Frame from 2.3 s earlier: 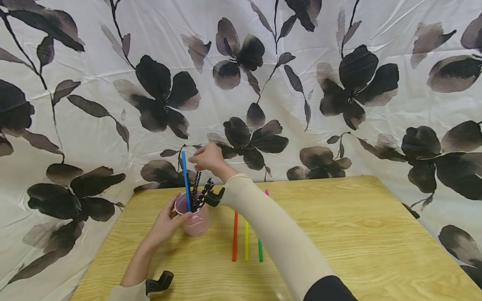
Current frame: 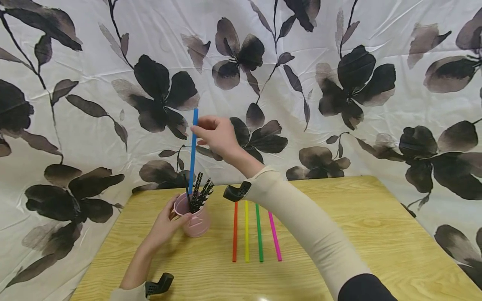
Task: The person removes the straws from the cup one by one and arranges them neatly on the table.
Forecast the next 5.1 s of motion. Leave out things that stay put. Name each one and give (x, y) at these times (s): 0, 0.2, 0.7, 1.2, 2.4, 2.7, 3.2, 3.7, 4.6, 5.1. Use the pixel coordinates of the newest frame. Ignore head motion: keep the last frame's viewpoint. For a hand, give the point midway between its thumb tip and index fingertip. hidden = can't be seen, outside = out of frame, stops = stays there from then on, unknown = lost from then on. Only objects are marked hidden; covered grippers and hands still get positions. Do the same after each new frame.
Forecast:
blue plastic straw: (193, 154) (207, 146) (259, 164) (285, 196) (291, 220) stops
right hand: (187, 126) (204, 117) (252, 130) (273, 160) (275, 192) (273, 194) (272, 195) (273, 195) (273, 193) (256, 188)

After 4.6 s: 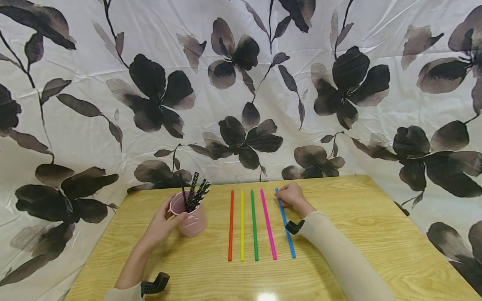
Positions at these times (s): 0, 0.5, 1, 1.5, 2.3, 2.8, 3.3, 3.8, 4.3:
black patterned paper straw: hidden hidden hidden hidden (194, 208) (196, 202) (217, 185) (255, 179) (285, 184)
right hand: (269, 193) (251, 188) (218, 190) (202, 193) (194, 198) (200, 190) (224, 171) (257, 157) (276, 161)

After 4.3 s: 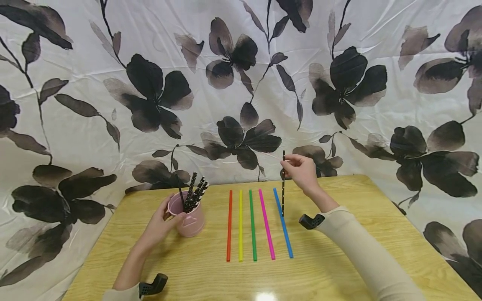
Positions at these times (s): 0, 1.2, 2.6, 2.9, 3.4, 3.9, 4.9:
black patterned paper straw: (283, 184) (290, 206) (288, 204) stops
right hand: (274, 161) (277, 187) (275, 188) (275, 187) (276, 187) (264, 177) (203, 188)

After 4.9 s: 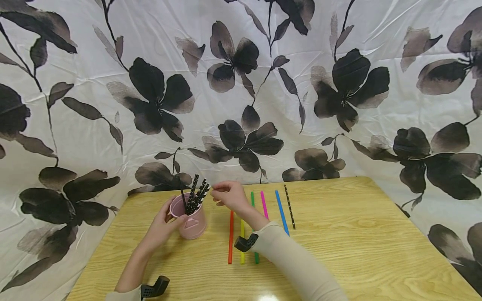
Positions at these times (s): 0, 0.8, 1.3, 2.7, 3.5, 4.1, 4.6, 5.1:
black patterned paper straw: hidden (194, 205) (197, 200) (279, 183) (297, 199) (297, 204) stops
right hand: (205, 190) (196, 197) (202, 189) (274, 160) (286, 178) (285, 185) stops

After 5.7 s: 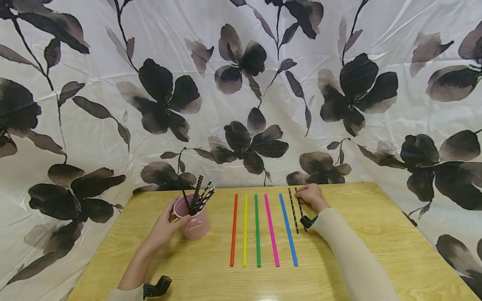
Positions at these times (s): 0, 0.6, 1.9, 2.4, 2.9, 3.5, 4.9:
black finely patterned paper straw: hidden hidden hidden hidden (198, 207) (207, 196) (303, 192)
right hand: (288, 192) (285, 187) (206, 197) (202, 195) (200, 197) (211, 182) (294, 166)

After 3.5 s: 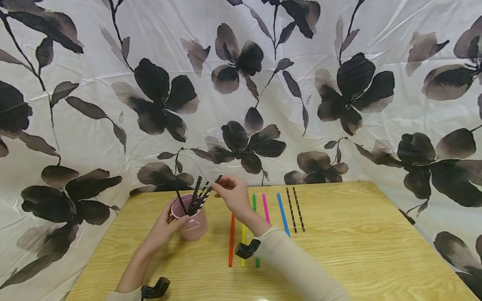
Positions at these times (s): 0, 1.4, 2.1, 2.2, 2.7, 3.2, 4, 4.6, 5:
black finely patterned paper straw: (204, 196) (302, 193) (310, 207) (311, 208) (308, 208) stops
right hand: (208, 183) (292, 165) (296, 184) (296, 185) (294, 190) (293, 191) (293, 192) (291, 188) (263, 179)

